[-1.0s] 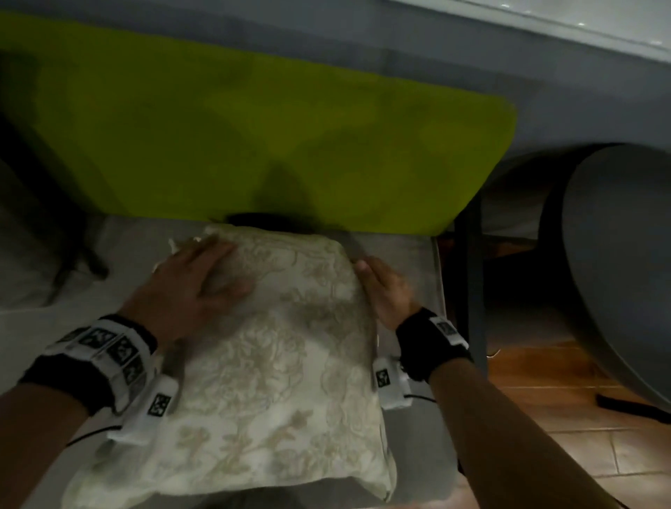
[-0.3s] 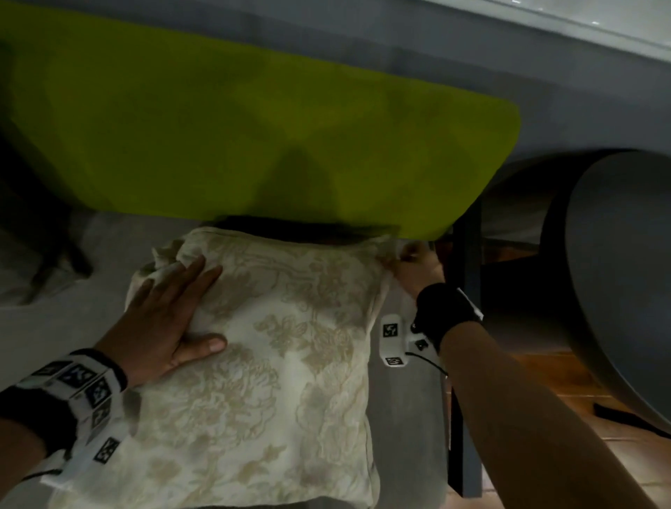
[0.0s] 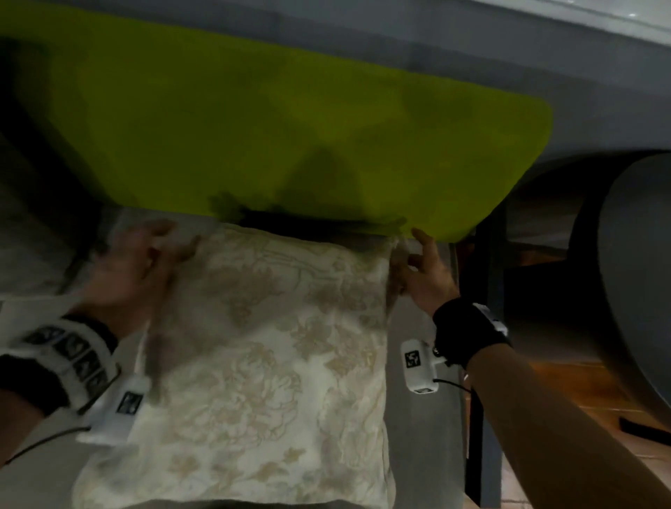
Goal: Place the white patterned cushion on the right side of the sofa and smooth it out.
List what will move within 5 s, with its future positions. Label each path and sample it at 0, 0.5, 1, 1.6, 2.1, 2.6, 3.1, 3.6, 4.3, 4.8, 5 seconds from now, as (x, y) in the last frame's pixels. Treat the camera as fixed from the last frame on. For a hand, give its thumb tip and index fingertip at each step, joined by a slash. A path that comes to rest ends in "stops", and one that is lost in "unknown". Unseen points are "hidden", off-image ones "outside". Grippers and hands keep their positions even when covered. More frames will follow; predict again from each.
white patterned cushion: (267, 365) (265, 367) (257, 358) (275, 345) (271, 346) (267, 341) (259, 359) (264, 348) (268, 358) stops
left hand: (182, 244)/(185, 228) (153, 237)/(159, 236) (227, 298)/(238, 234) (273, 327)/(278, 260) (262, 300)/(274, 254) (257, 274)/(266, 244) (169, 249)/(174, 204) (232, 320)/(224, 262) (149, 265)/(151, 272) (155, 206)/(151, 219) (156, 218)/(163, 224)
right hand: (398, 262)/(413, 231) (392, 264)/(383, 257) (338, 313)/(327, 276) (338, 305)/(336, 261) (351, 268)/(350, 238) (319, 275)/(318, 246) (377, 267)/(378, 224) (336, 317)/(339, 271) (400, 262)/(394, 262) (405, 237)/(402, 235) (403, 246)/(400, 243)

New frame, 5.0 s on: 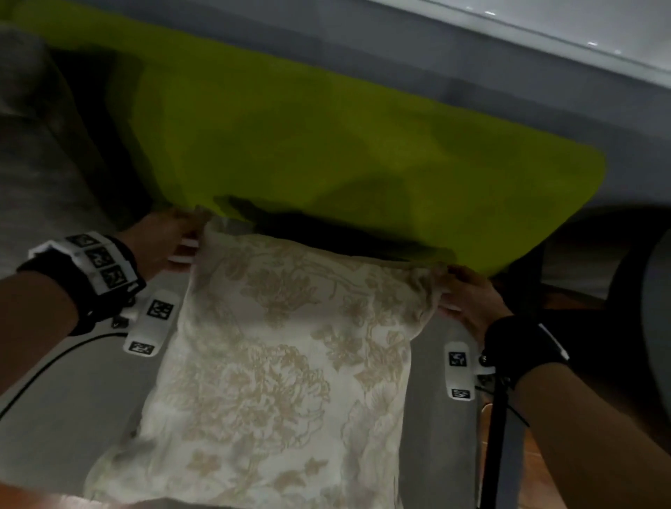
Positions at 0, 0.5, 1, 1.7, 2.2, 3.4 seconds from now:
white patterned cushion: (288, 369) (288, 369) (284, 377) (281, 384) (415, 297) (437, 273)
left hand: (204, 221)/(210, 227) (175, 261)/(177, 261) (248, 387)/(253, 316) (216, 375)/(197, 319) (317, 311)/(314, 230) (378, 305)/(340, 220)
right hand: (435, 276)/(433, 272) (422, 322)/(429, 329) (331, 394)/(331, 338) (355, 430)/(412, 387) (498, 400)/(542, 334) (483, 343)/(535, 278)

